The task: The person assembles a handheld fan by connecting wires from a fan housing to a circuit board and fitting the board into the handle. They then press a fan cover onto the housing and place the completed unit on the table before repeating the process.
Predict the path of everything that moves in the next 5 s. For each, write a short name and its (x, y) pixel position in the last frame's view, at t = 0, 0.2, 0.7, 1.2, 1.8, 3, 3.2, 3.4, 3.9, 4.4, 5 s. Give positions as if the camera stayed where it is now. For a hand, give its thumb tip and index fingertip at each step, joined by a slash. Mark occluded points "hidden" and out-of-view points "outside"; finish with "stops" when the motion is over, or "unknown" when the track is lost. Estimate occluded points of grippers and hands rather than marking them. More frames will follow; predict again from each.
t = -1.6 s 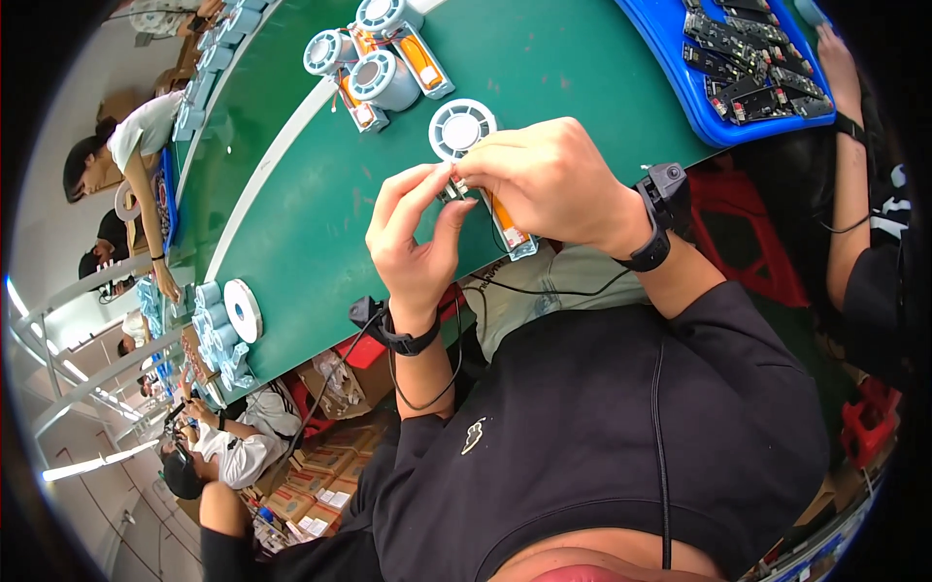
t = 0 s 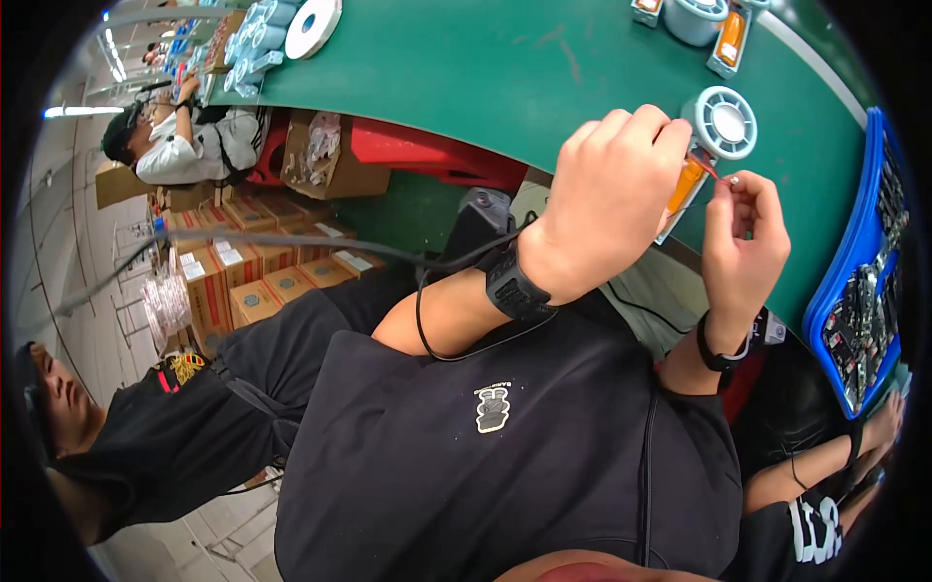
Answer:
narrow black circuit board: hidden (653, 208) (604, 203) (630, 140) (638, 132) (654, 101) (660, 105) (643, 106) (708, 195) (729, 180) (737, 183)
left hand: (661, 163)/(671, 135) (650, 209)/(660, 171) (597, 227)/(603, 194) (644, 168)/(659, 134) (632, 188)/(672, 148) (652, 162)/(677, 146) (655, 168)/(680, 148) (649, 164)/(681, 129) (679, 199)/(724, 165) (704, 171)/(724, 172) (715, 163)/(714, 152)
right hand: (714, 182)/(722, 183) (710, 177)/(715, 175) (710, 176)/(714, 166) (701, 165)/(701, 147) (678, 177)/(675, 165) (673, 196)/(673, 146) (669, 198)/(673, 152) (695, 200)/(704, 170) (696, 200)/(700, 204) (726, 201)/(735, 209) (729, 196)/(741, 174)

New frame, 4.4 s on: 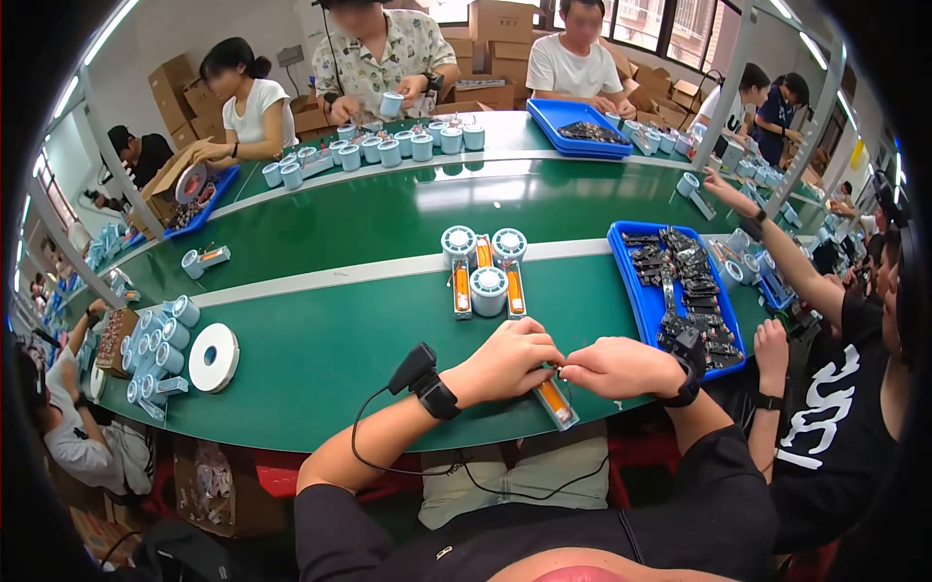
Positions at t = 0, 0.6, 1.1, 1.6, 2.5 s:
left hand: (544, 378)/(555, 368) (548, 368)/(543, 363) (526, 384)/(528, 373) stops
right hand: (566, 381)/(574, 380) (566, 377)/(564, 360) (563, 388)/(561, 367) (562, 383)/(560, 361) (565, 389)/(567, 367)

